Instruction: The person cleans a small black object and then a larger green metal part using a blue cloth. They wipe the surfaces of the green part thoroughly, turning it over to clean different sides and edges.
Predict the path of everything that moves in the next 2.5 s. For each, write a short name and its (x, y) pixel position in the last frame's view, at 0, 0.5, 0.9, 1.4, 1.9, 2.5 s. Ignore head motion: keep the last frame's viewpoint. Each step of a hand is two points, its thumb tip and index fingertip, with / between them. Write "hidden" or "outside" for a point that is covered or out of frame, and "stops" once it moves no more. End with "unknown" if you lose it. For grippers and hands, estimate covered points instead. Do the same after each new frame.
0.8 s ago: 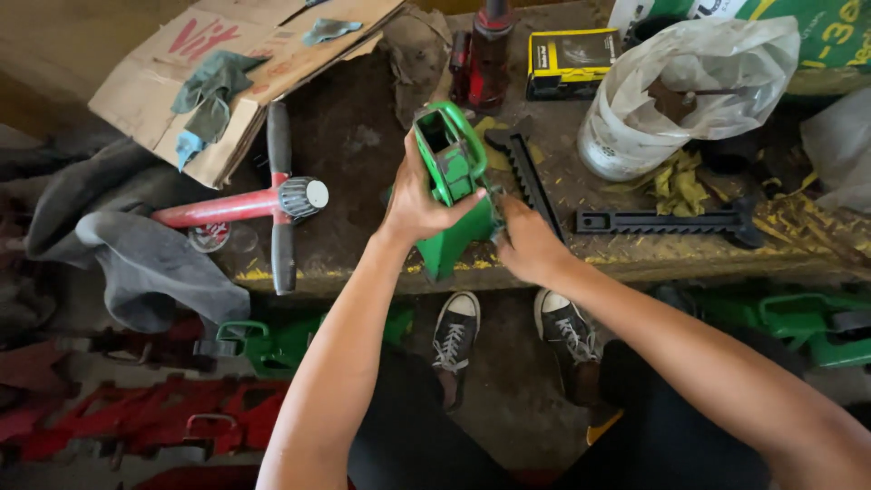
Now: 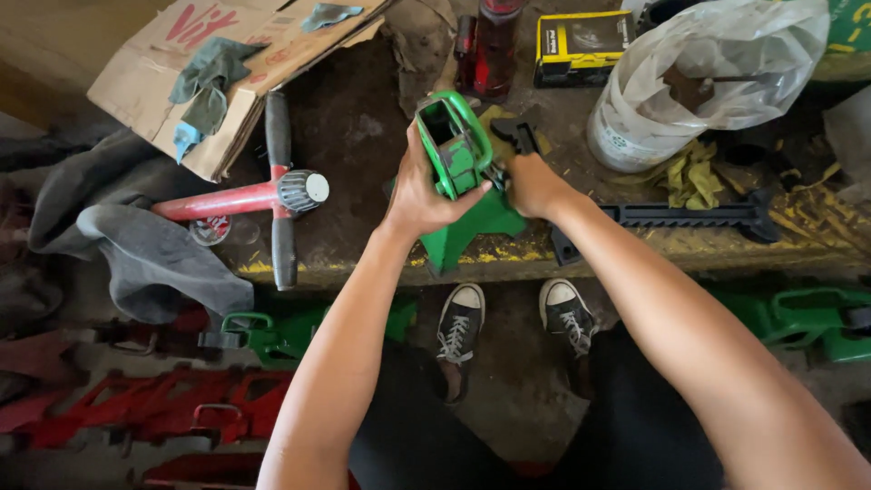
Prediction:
blue-grey cloth: (498, 177) (485, 109) (485, 143) (484, 192) (429, 245) (439, 268)
right hand: (514, 193)/(508, 181) (483, 133)/(473, 111) (493, 211)/(480, 181) (485, 236)/(463, 216) (442, 269)/(423, 250) (463, 302)/(455, 299)

